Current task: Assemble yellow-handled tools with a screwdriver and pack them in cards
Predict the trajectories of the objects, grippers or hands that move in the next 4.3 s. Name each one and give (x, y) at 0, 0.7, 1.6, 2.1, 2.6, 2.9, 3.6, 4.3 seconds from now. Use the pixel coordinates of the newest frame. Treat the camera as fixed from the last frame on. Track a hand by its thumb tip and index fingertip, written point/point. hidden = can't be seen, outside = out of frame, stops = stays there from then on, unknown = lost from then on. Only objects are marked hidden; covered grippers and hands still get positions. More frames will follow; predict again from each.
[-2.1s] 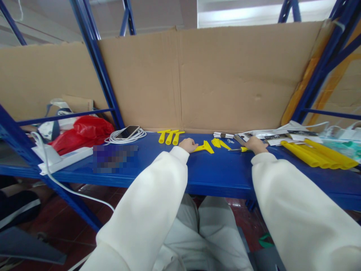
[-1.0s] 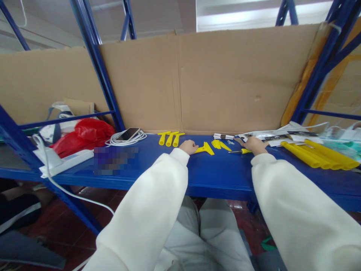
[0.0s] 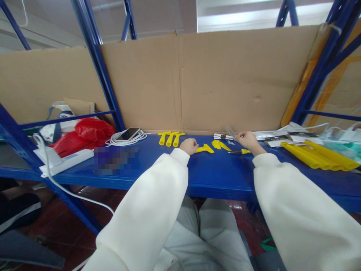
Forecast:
metal scraper blade: (231, 132) (199, 139) (208, 142) stops
left hand: (197, 145)/(197, 147) (197, 139)/(196, 135) (201, 144)/(202, 136) (201, 151)/(205, 144) (200, 147)/(205, 140) (199, 146)/(206, 139) (199, 145)/(206, 138) (202, 146)/(211, 141)
right hand: (234, 136)/(235, 140) (205, 145)/(206, 146) (210, 147)/(210, 145) (212, 149)/(211, 144) (209, 147)/(212, 145) (210, 147)/(212, 146) (209, 146)/(213, 145) (208, 148)/(214, 148)

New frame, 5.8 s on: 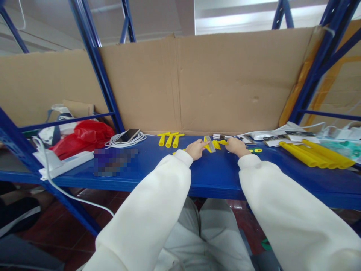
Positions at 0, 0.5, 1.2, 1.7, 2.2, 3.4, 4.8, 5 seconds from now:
metal scraper blade: (211, 145) (211, 145) (216, 150) (216, 149) hidden (216, 152) hidden hidden
yellow clamp plate: (223, 142) (220, 135) (212, 147) (212, 147) (212, 146) (213, 151) stops
left hand: (203, 148)/(209, 143) (204, 149)/(208, 139) (206, 151)/(210, 137) (207, 150)/(211, 137) (207, 148)/(210, 136) (208, 153)/(215, 150) stops
right hand: (227, 146)/(226, 144) (221, 133)/(221, 134) (207, 139)/(213, 143) (206, 137)/(214, 143) (209, 139)/(217, 138) (233, 146)/(226, 144) (214, 145)/(215, 147) (214, 146)/(214, 146)

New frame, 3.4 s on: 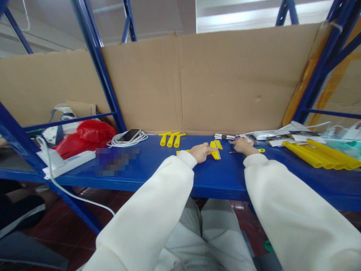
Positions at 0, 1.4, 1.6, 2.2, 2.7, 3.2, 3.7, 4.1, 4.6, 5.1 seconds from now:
yellow scraper handle: (201, 151) (202, 152) (202, 152) (202, 150) (201, 148) (201, 147) (199, 141) (197, 135) (201, 150) (201, 151)
metal scraper blade: (218, 151) hidden hidden (220, 148) hidden hidden hidden (202, 120) hidden hidden
yellow clamp plate: (215, 151) (216, 152) (216, 152) (216, 147) (213, 144) (212, 143) (205, 135) (200, 125) (207, 137) (209, 139)
left hand: (209, 153)/(216, 150) (210, 153)/(216, 152) (210, 153)/(216, 152) (210, 150)/(217, 148) (208, 147)/(213, 140) (204, 147)/(209, 138) (203, 139)/(206, 132) (203, 132)/(202, 133) (210, 144)/(210, 143) (210, 147)/(210, 145)
right hand: (235, 145)/(228, 144) (216, 145)/(216, 147) (216, 145)/(216, 146) (216, 140)/(216, 136) (209, 144)/(211, 144) (208, 140)/(211, 144) (236, 143)/(234, 142) unknown

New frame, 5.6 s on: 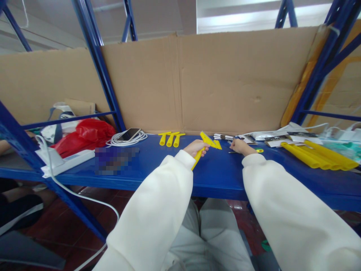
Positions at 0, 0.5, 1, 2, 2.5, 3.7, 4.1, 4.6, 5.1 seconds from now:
yellow clamp plate: (208, 139) (207, 140) (205, 138) (206, 138) (206, 137) (204, 136) (203, 137) (200, 139) (199, 140)
green and yellow screwdriver: (248, 152) (248, 152) (248, 152) (248, 152) (248, 152) hidden (223, 148) (221, 139) (222, 134)
small silver screw: (231, 147) (222, 141) (211, 140) (212, 141) (211, 140) hidden hidden hidden (203, 142)
left hand: (209, 147)/(208, 145) (209, 147)/(209, 145) (209, 145)/(210, 144) (209, 145)/(208, 143) (211, 143)/(209, 142) (208, 142)/(206, 141) (206, 142)/(204, 141) (203, 144)/(203, 143) (202, 145)/(204, 144)
right hand: (231, 148)/(229, 148) (221, 141)/(223, 143) (209, 142)/(212, 143) (209, 142)/(213, 142) (210, 140)/(211, 140) unknown

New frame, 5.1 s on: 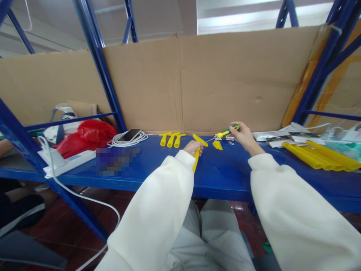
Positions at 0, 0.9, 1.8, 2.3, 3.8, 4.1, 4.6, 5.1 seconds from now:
right hand: (227, 126)/(229, 123) (228, 126)/(229, 123) (232, 119)/(235, 125) (231, 121)/(233, 125) stops

